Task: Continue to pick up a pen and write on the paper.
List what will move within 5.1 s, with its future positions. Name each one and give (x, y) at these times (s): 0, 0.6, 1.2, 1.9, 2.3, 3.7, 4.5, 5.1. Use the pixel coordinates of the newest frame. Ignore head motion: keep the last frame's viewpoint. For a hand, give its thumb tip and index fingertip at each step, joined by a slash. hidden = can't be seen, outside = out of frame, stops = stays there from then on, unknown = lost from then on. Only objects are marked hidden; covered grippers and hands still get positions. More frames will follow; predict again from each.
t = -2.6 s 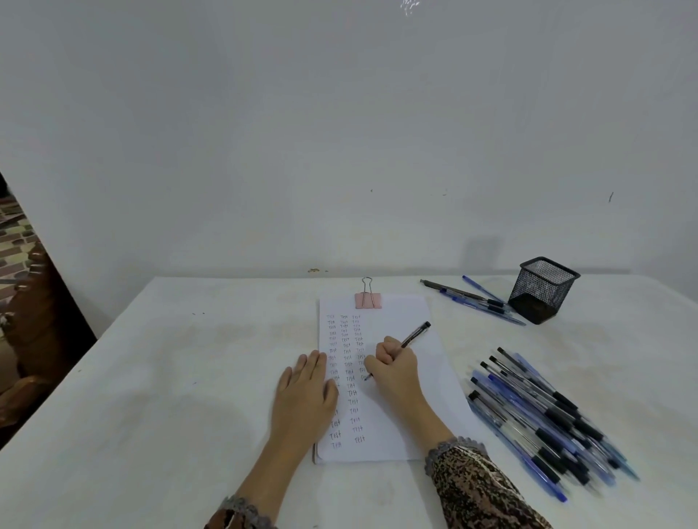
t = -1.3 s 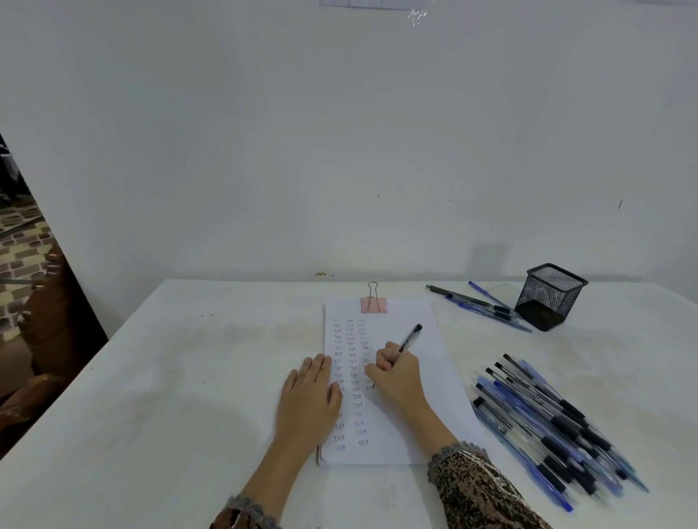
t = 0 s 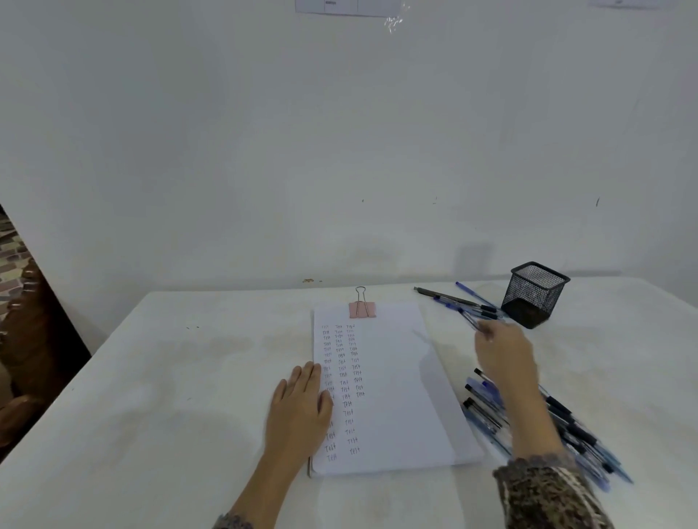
clear pen with black grip: (485, 330) (485, 313) (467, 315) stops
blue ballpoint pen: hidden hidden (472, 332) (410, 362) (405, 351) (387, 364) (411, 353) (415, 362)
right hand: (483, 334)/(475, 326) (487, 314)/(485, 314) (469, 321)/(467, 320) (441, 320)/(410, 318) (379, 346)/(384, 346) (366, 385)/(384, 384) (416, 330)/(403, 357) (422, 341)/(406, 345)

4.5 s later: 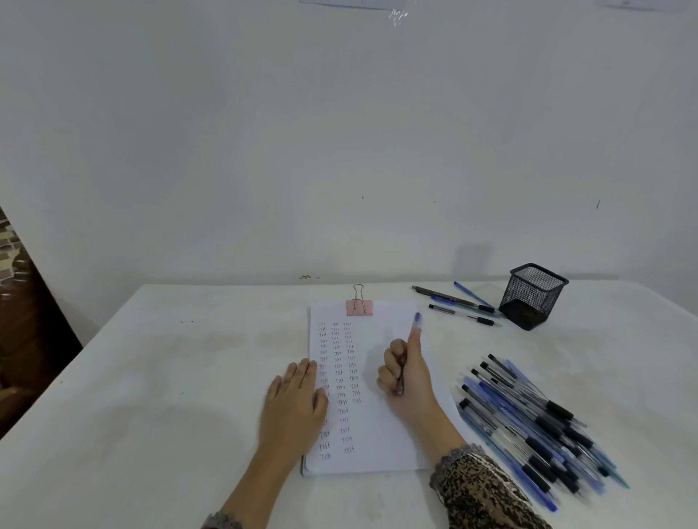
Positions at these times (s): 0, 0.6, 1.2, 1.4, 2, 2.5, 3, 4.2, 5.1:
clear pen with black grip: (465, 315) (465, 315) (465, 315) (465, 315) (460, 321) (437, 303) (409, 356) (382, 368) (388, 369)
blue ballpoint pen: (408, 352) (410, 360) (550, 386) (549, 370) (545, 366) stops
left hand: (319, 393)/(310, 351) (321, 392)/(310, 356) (318, 383)/(307, 352) (324, 381)/(306, 353) (318, 389)/(304, 352) (311, 380)/(303, 352) (299, 384)/(296, 349) stops
right hand: (414, 329)/(400, 356) (419, 341)/(403, 344) (513, 377)/(503, 370) (510, 367)/(505, 365) (459, 314)/(457, 313) (473, 269)/(442, 304) (416, 320)/(396, 321) (361, 392)/(379, 387) (364, 390)/(382, 389)

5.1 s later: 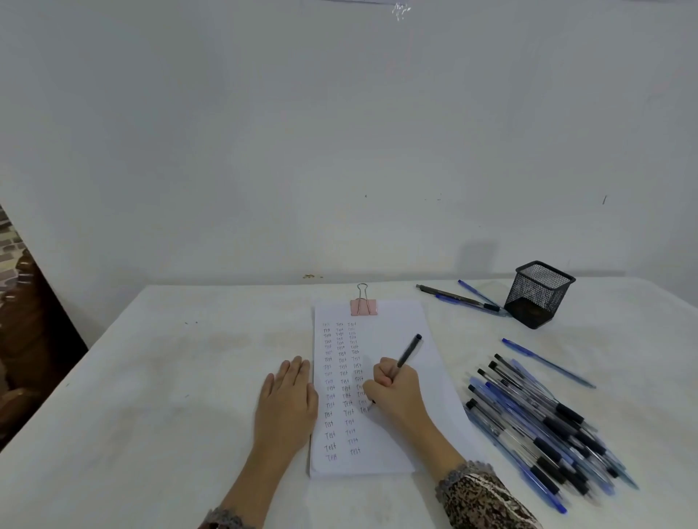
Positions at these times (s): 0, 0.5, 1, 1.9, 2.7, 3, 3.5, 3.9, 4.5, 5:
clear pen with black grip: (395, 371) (420, 361) (423, 380) (560, 389) hidden hidden (573, 402) stops
dark retractable pen: (455, 297) (455, 297) (455, 297) (455, 297) (455, 297) (453, 304) (416, 323) (413, 368) (399, 370) (402, 385)
left hand: (307, 388)/(302, 351) (306, 382)/(302, 349) (305, 386)/(301, 349) (308, 384)/(304, 348) (309, 400)/(310, 395) (309, 394)/(310, 387) (306, 386)/(302, 348) stops
right hand: (370, 391)/(388, 390) (437, 338)/(413, 356) (432, 355)/(417, 352) (524, 370)/(521, 378) (455, 295)/(451, 296) (450, 301)/(459, 299) (434, 301)/(422, 316) (460, 346)/(431, 355) (373, 371)/(377, 369) (377, 400)/(396, 401)

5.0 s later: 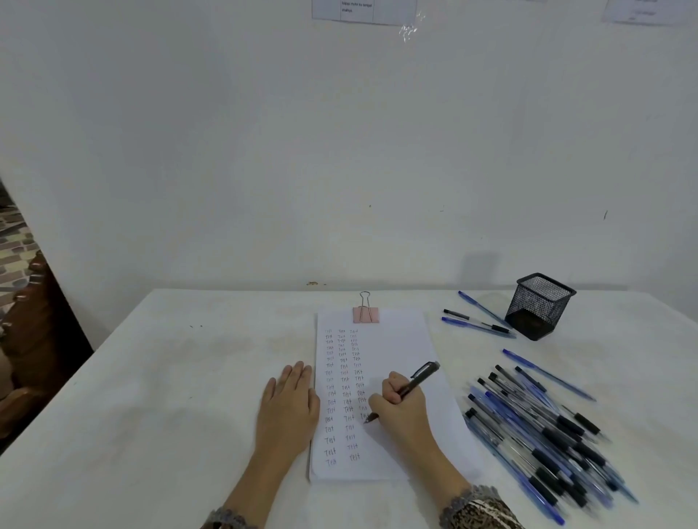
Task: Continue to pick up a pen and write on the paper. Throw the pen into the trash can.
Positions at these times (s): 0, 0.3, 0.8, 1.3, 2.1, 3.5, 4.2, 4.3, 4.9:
dark retractable pen: (402, 392) (398, 393) (400, 393) (402, 392) (416, 387) (510, 496) outside outside outside
left hand: (310, 380)/(306, 354) (310, 382)/(305, 355) (310, 382)/(306, 355) (310, 382)/(306, 355) (310, 381)/(306, 356) (450, 472)/(451, 429) outside outside outside
right hand: (377, 407)/(396, 408) (373, 406)/(391, 410) (376, 405)/(396, 408) (380, 404)/(398, 405) (432, 365)/(416, 358) (488, 440)/(477, 426) outside outside outside

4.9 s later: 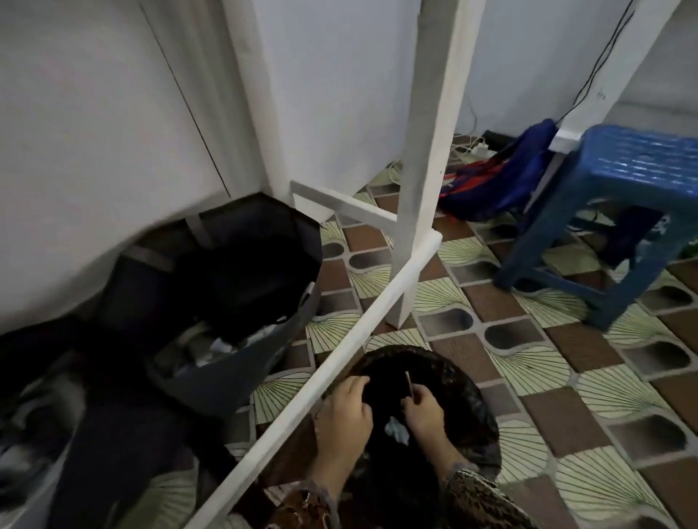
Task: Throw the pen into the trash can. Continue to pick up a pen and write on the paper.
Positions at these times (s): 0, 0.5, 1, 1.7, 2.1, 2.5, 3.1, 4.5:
left hand: (362, 400)/(367, 373) (346, 401)/(352, 372) (169, 341)/(180, 290) unknown
right hand: (408, 397)/(407, 387) (389, 396)/(386, 387) (199, 303)/(161, 305) unknown

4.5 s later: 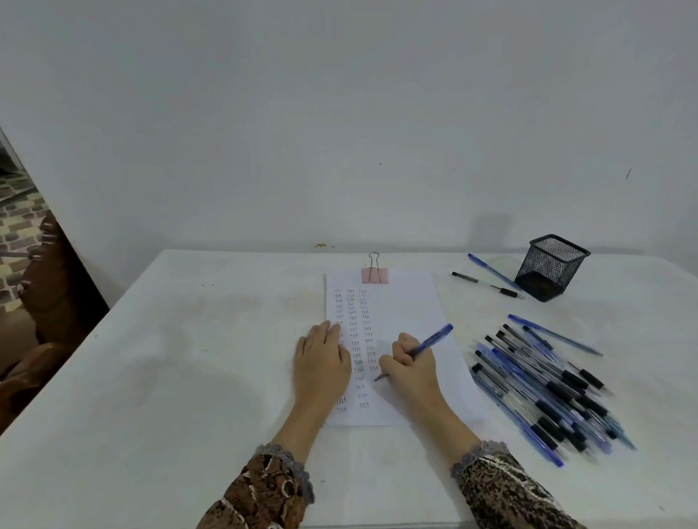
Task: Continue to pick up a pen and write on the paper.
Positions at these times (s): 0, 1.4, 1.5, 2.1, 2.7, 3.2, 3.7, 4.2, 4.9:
blue ballpoint pen: (414, 351) (411, 351) (413, 351) (418, 348) (520, 294) (544, 334) stops
clear pen with black grip: (487, 285) (487, 285) (487, 285) (487, 285) (487, 285) (487, 285) (473, 259) (418, 343) (423, 368)
right hand: (384, 366)/(409, 363) (387, 365)/(408, 365) (387, 365)/(411, 363) (428, 323)/(416, 320) (511, 297)/(501, 293) (505, 285)/(500, 275) (462, 263)/(464, 256) (460, 313)/(432, 338) (377, 367)/(402, 368)

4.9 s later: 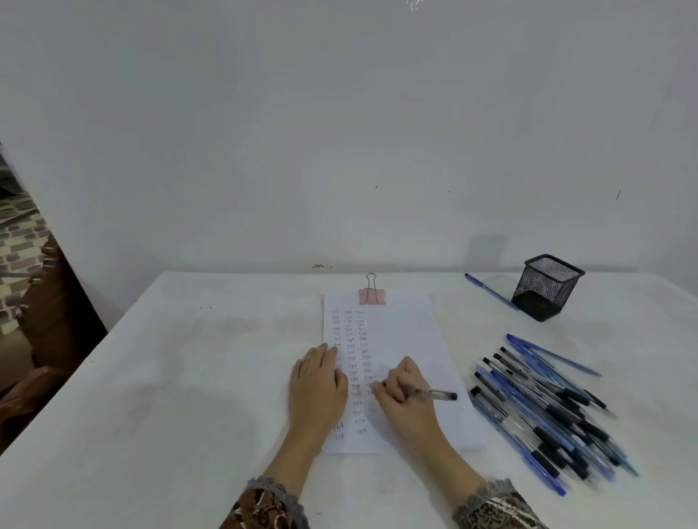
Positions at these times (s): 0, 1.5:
clear pen with black grip: (420, 393) (412, 381)

